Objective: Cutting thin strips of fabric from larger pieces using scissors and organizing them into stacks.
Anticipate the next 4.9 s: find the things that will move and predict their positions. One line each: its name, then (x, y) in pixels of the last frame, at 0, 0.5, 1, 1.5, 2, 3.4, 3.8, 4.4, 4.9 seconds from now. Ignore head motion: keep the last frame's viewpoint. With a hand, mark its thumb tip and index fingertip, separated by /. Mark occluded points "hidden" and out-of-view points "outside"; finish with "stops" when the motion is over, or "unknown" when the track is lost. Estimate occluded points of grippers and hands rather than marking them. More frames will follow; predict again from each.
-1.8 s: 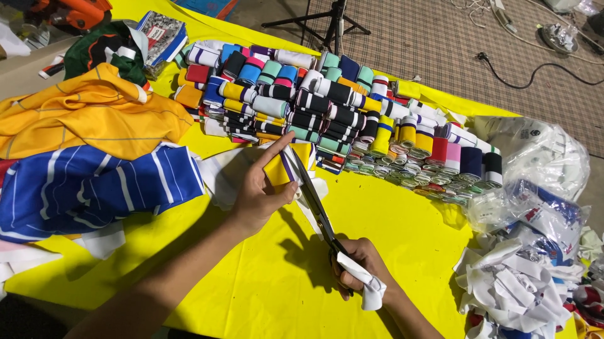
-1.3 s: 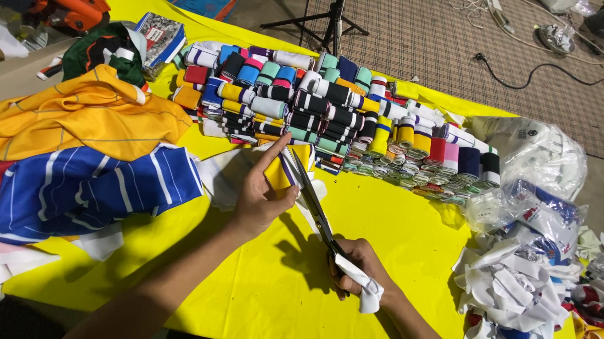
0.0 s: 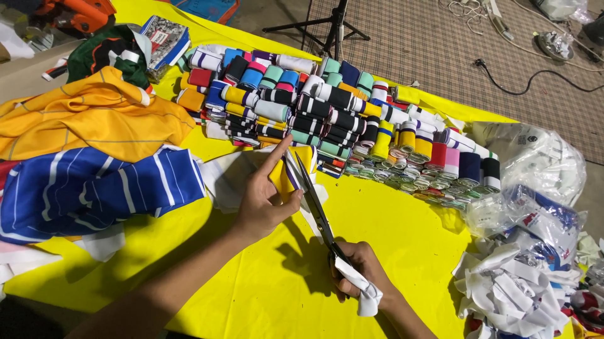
right hand: (342, 286)/(336, 276) (338, 283)/(334, 275) (325, 273)/(336, 279) (338, 284)/(331, 275) (327, 266)/(337, 274) (324, 276)/(339, 279) (348, 281)/(341, 279) (334, 274)/(344, 280) (337, 267)/(344, 278)

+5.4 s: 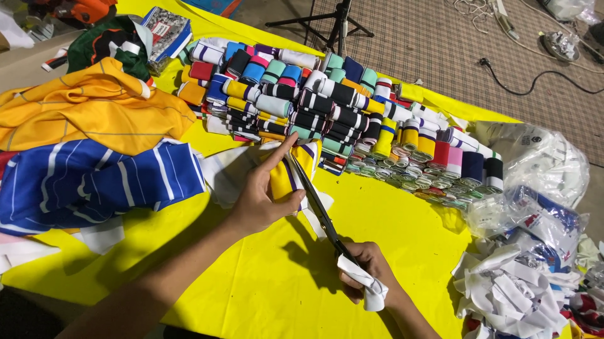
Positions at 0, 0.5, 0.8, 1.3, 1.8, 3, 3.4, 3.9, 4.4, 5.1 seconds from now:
left hand: (306, 196)/(298, 135) (302, 182)/(298, 144) (303, 186)/(301, 142) (303, 189)/(300, 142) (303, 191)/(299, 140) (306, 197)/(299, 140) (298, 179)/(293, 136) (300, 186)/(299, 144) (302, 194)/(303, 143) (302, 194)/(302, 141)
right hand: (337, 266)/(343, 277) (338, 264)/(346, 275) (349, 278)/(343, 277) (333, 267)/(344, 276) (341, 264)/(343, 275) (334, 267)/(343, 277) (371, 269)/(348, 275) (338, 265)/(347, 277) (336, 274)/(349, 278) (368, 260)/(343, 278)

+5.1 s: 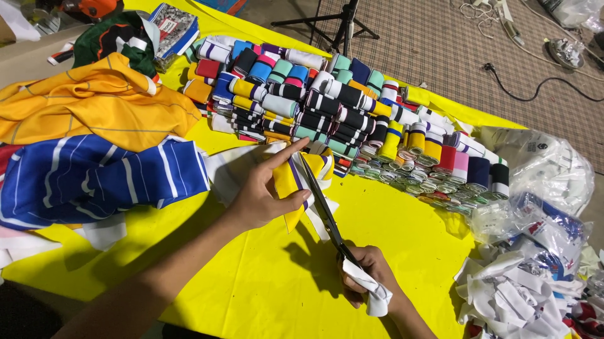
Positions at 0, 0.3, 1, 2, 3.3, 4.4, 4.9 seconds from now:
large black scissors with cloth-wrapped handle: (334, 232) (335, 232) (334, 230) (331, 227) (332, 206) stops
yellow fabric band with purple and white stripes: (297, 180) (299, 180) (299, 178) (300, 171) (312, 154) (310, 153) (313, 142)
left hand: (308, 195)/(309, 142) (309, 195)/(308, 141) (305, 184)/(306, 139) (307, 184)/(304, 137) (321, 168)/(321, 109) (320, 168)/(320, 107) (315, 146)/(317, 111)
right hand: (373, 264)/(346, 281) (352, 269)/(345, 278) (352, 263)/(345, 277) (347, 279)/(339, 275) (321, 248)/(334, 256) (355, 246)/(337, 255) (331, 240)/(334, 253)

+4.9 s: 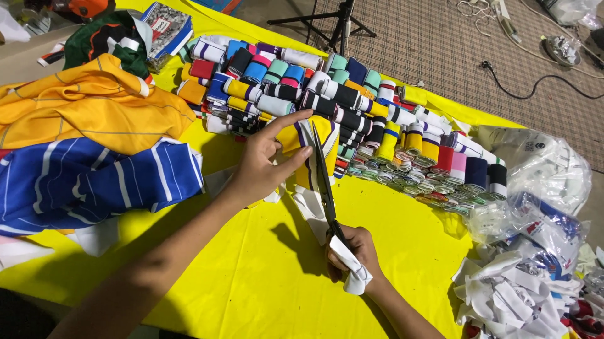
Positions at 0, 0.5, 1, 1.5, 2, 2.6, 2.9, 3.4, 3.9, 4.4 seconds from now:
left hand: (309, 149)/(311, 114) (312, 154)/(313, 114) (313, 159)/(309, 108) (317, 167)/(315, 110) (317, 167)/(315, 109) (319, 170)/(314, 108) (320, 175)/(311, 104) stops
right hand: (328, 244)/(330, 257) (324, 241)/(330, 256) (342, 260)/(330, 259) (342, 262)/(331, 259) (340, 259)/(330, 258) (344, 262)/(330, 259) (345, 261)/(329, 257) (345, 263)/(329, 259) (342, 262)/(330, 259) (328, 254)/(331, 260)

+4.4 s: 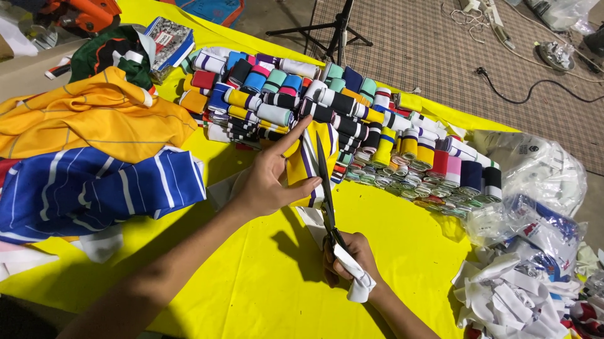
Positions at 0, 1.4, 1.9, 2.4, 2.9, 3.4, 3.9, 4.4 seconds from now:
left hand: (319, 183)/(310, 116) (318, 178)/(314, 117) (310, 164)/(312, 127) (313, 175)/(313, 130) (316, 184)/(315, 128) stops
right hand: (327, 258)/(331, 265) (323, 251)/(330, 264) (321, 256)/(332, 272) (320, 257)/(331, 272) (337, 276)/(332, 273) (318, 262)/(336, 277) (326, 260)/(338, 277) (323, 260)/(337, 277)

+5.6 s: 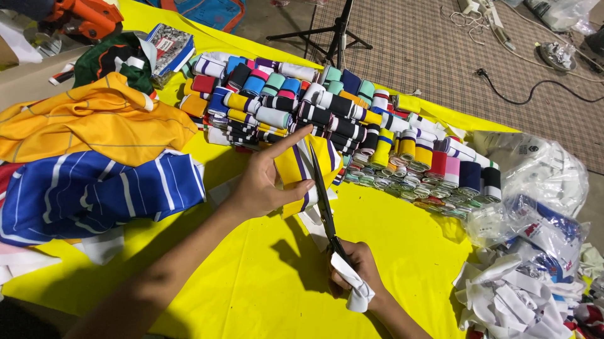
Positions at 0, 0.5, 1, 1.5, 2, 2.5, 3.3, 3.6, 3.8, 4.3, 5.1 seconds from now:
left hand: (312, 184)/(312, 129) (313, 184)/(312, 128) (311, 185)/(312, 129) (313, 191)/(313, 126) (313, 194)/(312, 125) (313, 196)/(313, 126) (309, 187)/(308, 141) (310, 189)/(307, 138) (308, 191)/(310, 139) (307, 192)/(306, 134) (310, 192)/(304, 133)
right hand: (321, 259)/(333, 273) (320, 261)/(334, 274) (322, 260)/(336, 274) (323, 258)/(332, 276) (327, 266)/(337, 273) (326, 260)/(335, 273) (325, 263)/(334, 281) (332, 288)/(335, 283) (329, 284)/(336, 283) (340, 281)/(333, 282) (323, 268)/(336, 285)

